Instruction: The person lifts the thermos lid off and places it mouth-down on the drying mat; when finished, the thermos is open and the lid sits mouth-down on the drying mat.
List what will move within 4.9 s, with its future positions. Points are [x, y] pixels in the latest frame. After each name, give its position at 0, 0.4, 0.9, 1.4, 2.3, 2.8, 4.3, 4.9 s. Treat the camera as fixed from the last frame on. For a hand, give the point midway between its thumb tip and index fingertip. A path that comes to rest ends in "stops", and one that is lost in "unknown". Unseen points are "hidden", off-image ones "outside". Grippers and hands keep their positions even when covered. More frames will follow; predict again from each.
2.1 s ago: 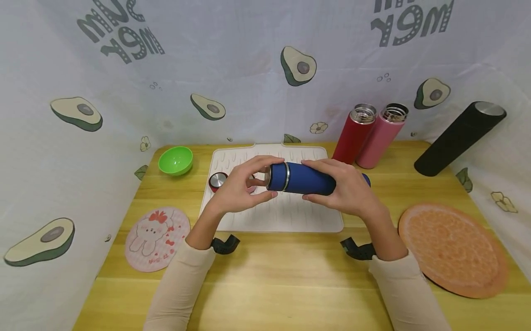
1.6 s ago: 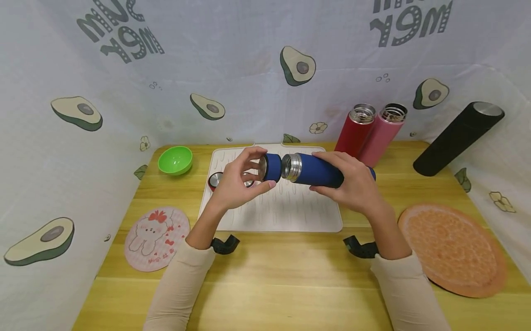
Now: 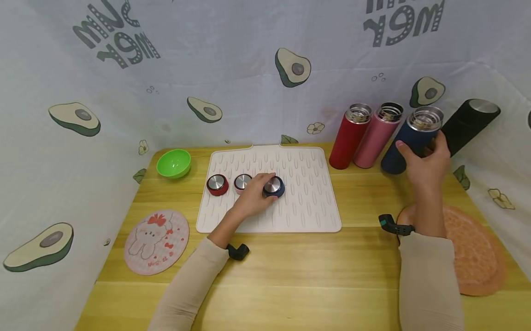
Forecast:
black thermos body: [456, 134] [456, 134] [456, 134] [456, 134] [445, 140] [447, 141] [411, 148] [350, 156]
black thermos lid: [480, 111] [480, 111] [480, 111] [480, 111] [480, 111] [480, 111] [438, 114] [358, 119]
left hand: [286, 186] [286, 186] [287, 187] [287, 187] [289, 188] [289, 188] [291, 175] [285, 169]
right hand: [429, 132] [428, 126] [428, 127] [433, 134] [467, 139] [472, 137] [434, 136] [368, 143]

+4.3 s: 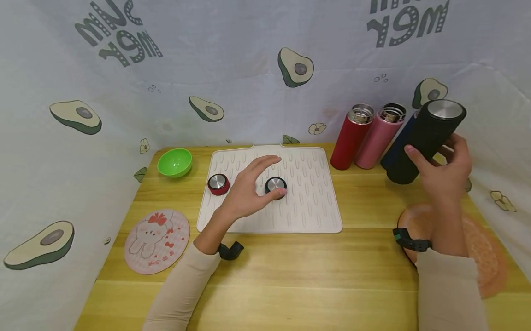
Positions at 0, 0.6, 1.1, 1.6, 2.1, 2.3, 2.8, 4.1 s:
black thermos body: [419, 150] [359, 155] [318, 169] [299, 183] [298, 187] [299, 187] [306, 187] [318, 179]
black thermos lid: [442, 116] [362, 119] [303, 145] [270, 172] [265, 180] [266, 180] [272, 180] [271, 175]
left hand: [293, 175] [287, 169] [286, 168] [288, 171] [288, 181] [288, 182] [287, 181] [281, 174]
right hand: [437, 138] [370, 144] [324, 163] [298, 184] [297, 189] [299, 190] [305, 189] [307, 182]

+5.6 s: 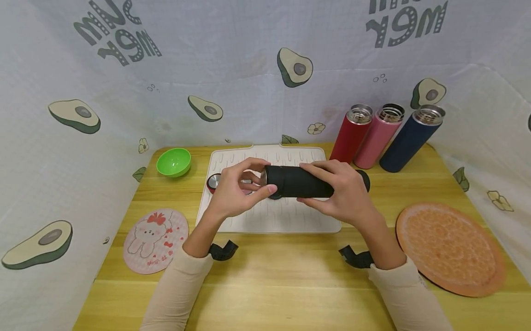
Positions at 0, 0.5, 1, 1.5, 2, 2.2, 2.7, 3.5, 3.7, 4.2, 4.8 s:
black thermos body: [322, 182] [323, 183] [326, 184] [329, 182] [330, 181] [330, 182] [331, 182] [330, 183] [330, 184] [328, 182] [338, 163]
right hand: [310, 185] [315, 185] [317, 187] [316, 184] [318, 184] [319, 185] [318, 185] [317, 186] [318, 187] [317, 185] [344, 164]

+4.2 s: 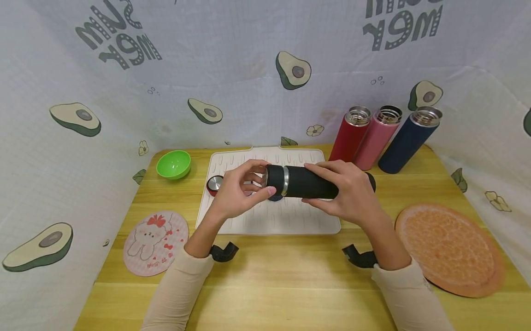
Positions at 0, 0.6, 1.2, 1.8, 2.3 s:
black thermos body: [327, 183] [337, 164] [393, 144] [458, 140] [442, 143]
black thermos lid: [275, 179] [276, 174] [290, 180] [300, 188] [306, 188]
left hand: [281, 178] [283, 174] [302, 180] [312, 186] [317, 185]
right hand: [316, 186] [342, 165] [401, 141] [475, 131] [458, 134]

